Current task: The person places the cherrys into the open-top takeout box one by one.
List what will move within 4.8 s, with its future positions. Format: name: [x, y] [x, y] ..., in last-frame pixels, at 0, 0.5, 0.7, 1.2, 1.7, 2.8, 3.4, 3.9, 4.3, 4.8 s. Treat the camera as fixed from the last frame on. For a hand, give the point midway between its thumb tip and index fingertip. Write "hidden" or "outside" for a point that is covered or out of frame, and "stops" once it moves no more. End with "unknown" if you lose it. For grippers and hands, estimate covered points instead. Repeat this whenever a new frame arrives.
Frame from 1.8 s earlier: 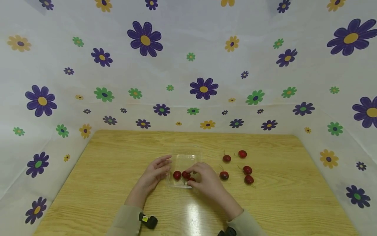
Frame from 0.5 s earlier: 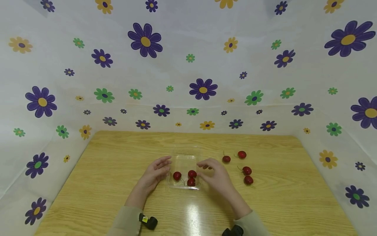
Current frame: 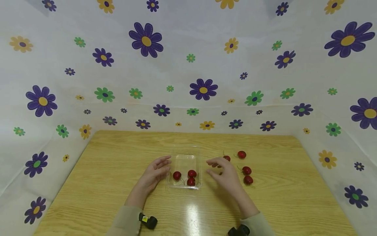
right hand: [207, 165] [216, 163] [220, 163] [230, 160] [239, 155] [244, 150] [244, 151] [242, 151] stops

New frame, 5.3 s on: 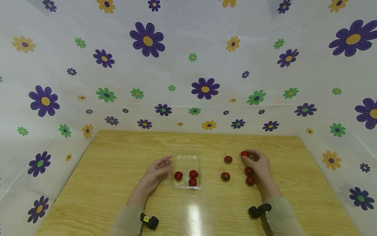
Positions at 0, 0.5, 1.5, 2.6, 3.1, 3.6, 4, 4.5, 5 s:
red cherry: [244, 155] [244, 155] [235, 151] [217, 156] [206, 161] [197, 167] [191, 171] [187, 175] [185, 176]
right hand: [244, 152] [243, 152] [236, 149] [218, 154] [206, 160] [198, 165] [191, 169] [188, 173] [187, 174]

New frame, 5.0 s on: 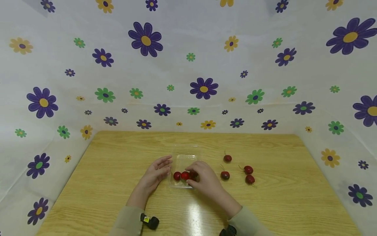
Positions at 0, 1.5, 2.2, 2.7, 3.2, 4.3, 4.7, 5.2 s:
right hand: [187, 174] [204, 165] [217, 161] [226, 160] [234, 160] [247, 161] [250, 162] [251, 165]

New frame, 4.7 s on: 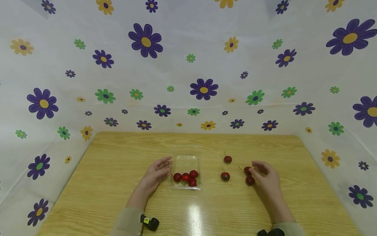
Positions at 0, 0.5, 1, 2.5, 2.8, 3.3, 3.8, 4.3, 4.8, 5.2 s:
red cherry: [248, 170] [248, 170] [248, 170] [250, 169] [249, 168] [244, 166] [235, 163] [227, 160] [222, 159] [216, 159]
right hand: [250, 163] [251, 165] [249, 167] [250, 166] [249, 165] [244, 163] [236, 160] [227, 157] [222, 157] [217, 157]

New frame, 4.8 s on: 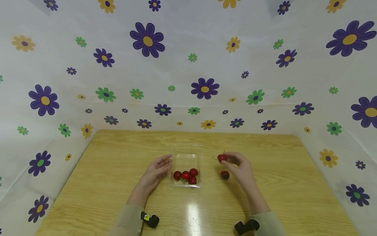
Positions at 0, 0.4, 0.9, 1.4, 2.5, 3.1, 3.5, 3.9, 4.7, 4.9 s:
red cherry: [222, 158] [216, 158] [207, 159] [196, 160] [184, 168] [182, 170] [185, 160] stops
right hand: [222, 156] [217, 156] [208, 156] [197, 158] [185, 166] [185, 167] [185, 167] [186, 165] [196, 161] [200, 160]

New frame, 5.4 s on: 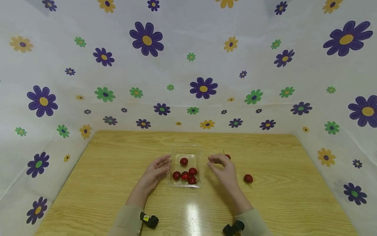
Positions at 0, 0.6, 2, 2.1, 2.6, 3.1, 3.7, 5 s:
right hand: [208, 159] [219, 161] [237, 162] [238, 162] [244, 164] [248, 167] [249, 172] [246, 174]

